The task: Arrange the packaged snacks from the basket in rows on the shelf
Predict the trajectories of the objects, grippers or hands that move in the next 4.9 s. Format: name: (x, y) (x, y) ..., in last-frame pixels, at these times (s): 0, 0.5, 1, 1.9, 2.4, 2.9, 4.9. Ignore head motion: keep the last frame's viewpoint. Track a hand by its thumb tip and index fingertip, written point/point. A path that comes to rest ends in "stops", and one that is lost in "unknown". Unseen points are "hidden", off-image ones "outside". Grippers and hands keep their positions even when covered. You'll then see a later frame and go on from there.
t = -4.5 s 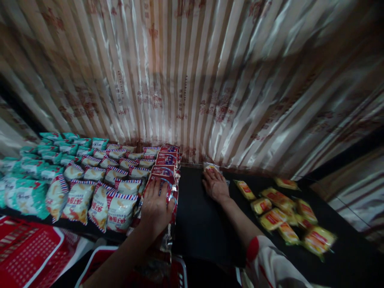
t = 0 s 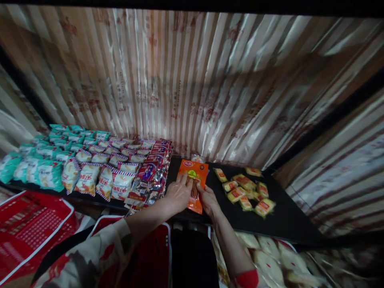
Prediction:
orange snack stick packet: (192, 184) (186, 169) (185, 166) (181, 164) stops
bunch of wrapped round white cakes: (197, 160) (203, 167) (204, 168) stops
left hand: (184, 193)/(192, 180) (182, 190)/(187, 178) (185, 189)/(186, 175) (181, 188)/(184, 177) (181, 188)/(183, 175) (186, 196)/(187, 185) unknown
right hand: (195, 183)/(193, 182) (190, 164)/(186, 165) unknown

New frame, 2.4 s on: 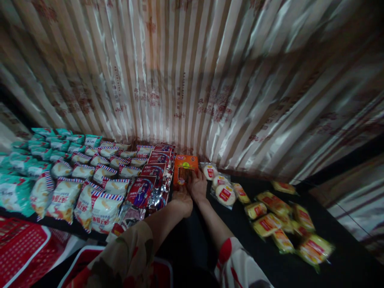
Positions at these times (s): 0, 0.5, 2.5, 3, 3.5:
left hand: (187, 212)/(189, 192) (194, 232)/(195, 212) unknown
right hand: (191, 178)/(191, 172) (194, 189)/(191, 182) unknown

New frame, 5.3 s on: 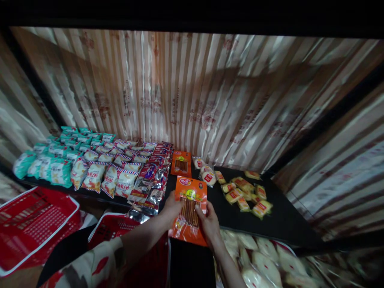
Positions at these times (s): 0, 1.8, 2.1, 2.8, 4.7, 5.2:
orange snack stick packet: (190, 210) (181, 167) stops
left hand: (187, 203)/(183, 192) (189, 179)/(190, 174) (189, 180)/(190, 179) (193, 198)/(191, 194) unknown
right hand: (197, 205)/(198, 201) (186, 165)/(188, 166) (186, 165)/(188, 166) (190, 178)/(189, 175) unknown

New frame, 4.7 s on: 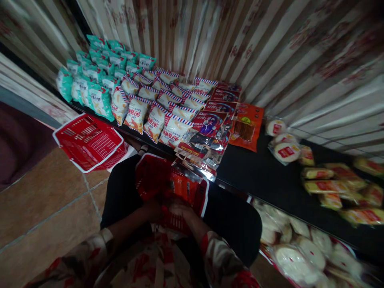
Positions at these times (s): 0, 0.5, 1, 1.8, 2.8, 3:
orange snack stick packet: hidden (165, 210) (178, 202) (243, 187) (238, 138) (237, 137)

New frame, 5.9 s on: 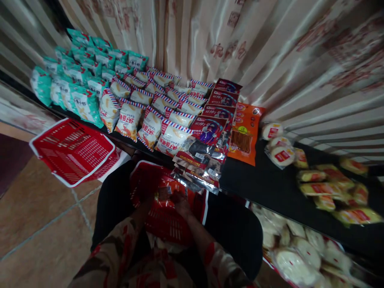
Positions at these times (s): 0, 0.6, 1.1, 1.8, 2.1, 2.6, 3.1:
orange snack stick packet: hidden hidden (167, 211) (221, 260) (246, 242) (258, 187) (248, 155)

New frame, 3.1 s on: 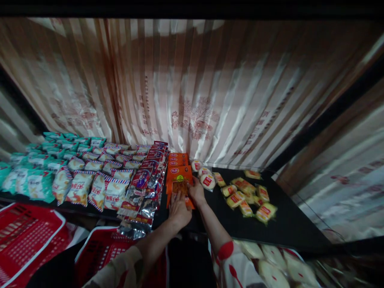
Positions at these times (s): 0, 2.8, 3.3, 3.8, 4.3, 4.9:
orange snack stick packet: hidden hidden (131, 270) (124, 274) outside (175, 264)

